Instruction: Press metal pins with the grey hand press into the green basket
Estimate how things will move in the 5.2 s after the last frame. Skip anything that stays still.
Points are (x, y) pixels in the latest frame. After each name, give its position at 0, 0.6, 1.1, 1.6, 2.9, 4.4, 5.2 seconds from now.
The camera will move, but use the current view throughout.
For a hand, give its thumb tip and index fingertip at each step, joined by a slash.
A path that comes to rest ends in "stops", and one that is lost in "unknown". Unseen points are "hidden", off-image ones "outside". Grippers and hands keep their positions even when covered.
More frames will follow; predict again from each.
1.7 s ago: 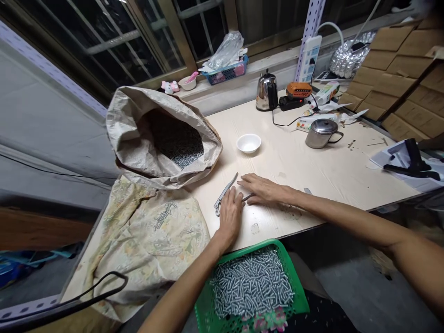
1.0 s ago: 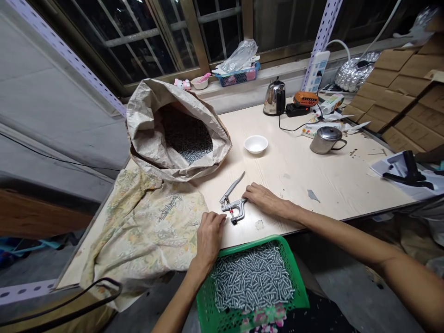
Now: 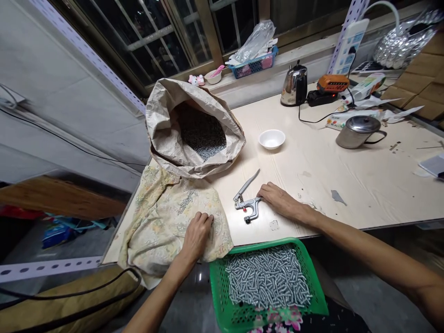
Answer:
left hand: (209, 222)/(213, 221) (240, 214)/(240, 215) (246, 212)/(244, 217) (251, 214)/(244, 223) (251, 211)/(246, 208) (238, 218)/(235, 224) (195, 193)/(194, 198)
right hand: (262, 196)/(260, 201) (261, 199)/(259, 202) (263, 198)/(261, 202) (264, 200)/(262, 205) (267, 203)/(263, 190) (265, 202)/(266, 203) (265, 200)/(268, 203)

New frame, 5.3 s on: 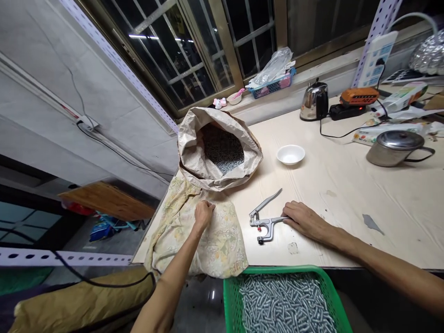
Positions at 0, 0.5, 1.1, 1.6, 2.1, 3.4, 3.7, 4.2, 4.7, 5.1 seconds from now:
grey metal hand press: (264, 221) (264, 221) (265, 222) (265, 227) (268, 234) (275, 234) (283, 225) (274, 215) (262, 222) (261, 223)
left hand: (213, 205)/(213, 209) (255, 229)/(255, 232) (261, 231)/(258, 239) (268, 240)/(260, 249) (272, 249)/(263, 257) (274, 243)/(266, 241) (287, 232)/(287, 215) (278, 218)/(276, 208) (254, 232)/(256, 233) (260, 238)/(258, 238)
right hand: (284, 218)/(287, 222) (285, 216)/(288, 222) (285, 215)/(289, 222) (285, 223)/(288, 226) (275, 203)/(275, 207) (297, 239)/(293, 222) (293, 237)/(288, 218) (281, 218)/(276, 206) (281, 217)/(281, 219) (281, 218)/(281, 222)

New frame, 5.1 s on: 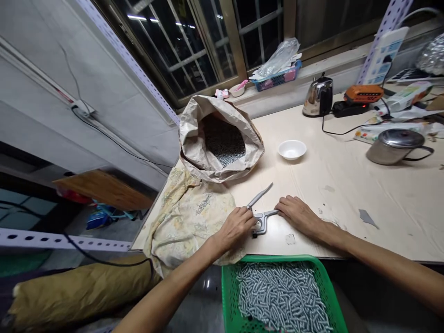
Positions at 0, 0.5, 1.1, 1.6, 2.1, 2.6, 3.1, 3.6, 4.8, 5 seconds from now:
grey metal hand press: (259, 215) (258, 216) (257, 215) (258, 215) (258, 218) (259, 224) (262, 227) (264, 226) (258, 221) (256, 221)
left hand: (258, 229)/(256, 228) (194, 213)/(193, 216) (200, 210)/(202, 210) (254, 223)/(252, 227) (261, 228)/(250, 237) (264, 239)/(253, 246) (263, 240)/(254, 246) (263, 239)/(253, 248) (292, 237)/(293, 226) (286, 233)/(285, 224)
right hand: (279, 210)/(278, 214) (278, 211)/(277, 214) (278, 210)/(278, 213) (282, 208)/(282, 215) (279, 214)/(280, 215) (269, 209)/(261, 195) (275, 200)/(276, 201) (287, 229)/(279, 206) (280, 197)/(280, 198) (276, 193)/(277, 195)

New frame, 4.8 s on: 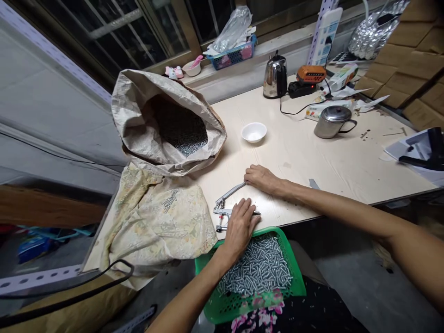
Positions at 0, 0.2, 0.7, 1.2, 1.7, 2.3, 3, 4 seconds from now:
left hand: (257, 217)/(258, 206) (252, 214)/(251, 206) (219, 214)/(215, 222) (175, 203)/(173, 211) (171, 200)/(177, 202) (221, 215)/(222, 218) (219, 219)/(219, 221) (224, 216)/(224, 219)
right hand: (246, 182)/(246, 183) (242, 179)/(243, 180) (242, 175)/(243, 180) (244, 174)/(243, 181) (244, 174)/(244, 180) (244, 201)/(245, 208) stops

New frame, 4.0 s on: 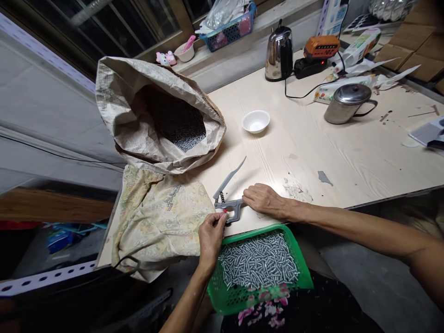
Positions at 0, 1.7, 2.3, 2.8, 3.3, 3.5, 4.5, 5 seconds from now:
grey metal hand press: (230, 203) (229, 211) (224, 208) (221, 206) (224, 204) (225, 209) (226, 200) (225, 199)
right hand: (245, 198)/(248, 202) (251, 206)/(244, 188) unknown

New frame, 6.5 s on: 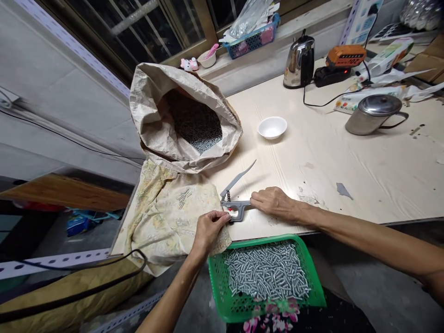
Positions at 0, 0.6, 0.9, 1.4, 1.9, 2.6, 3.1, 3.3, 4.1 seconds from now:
grey metal hand press: (236, 203) (238, 208) (239, 208) (238, 208) (246, 202) (235, 204) (239, 206) (239, 203) (237, 201)
left hand: (232, 214)/(230, 217) (238, 218)/(230, 227) (239, 219)/(229, 229) (237, 217)/(226, 230) (250, 207)/(250, 190) (261, 211)/(265, 205) (231, 213)/(227, 221) (228, 212)/(228, 217) (187, 196)/(189, 199)
right hand: (255, 201)/(257, 206) (256, 202)/(256, 206) (256, 214)/(246, 188) (257, 208)/(253, 191) (257, 207)/(254, 190) (257, 177)/(256, 180) (257, 209)/(259, 207) (257, 201)/(260, 202) (255, 200)/(259, 200)

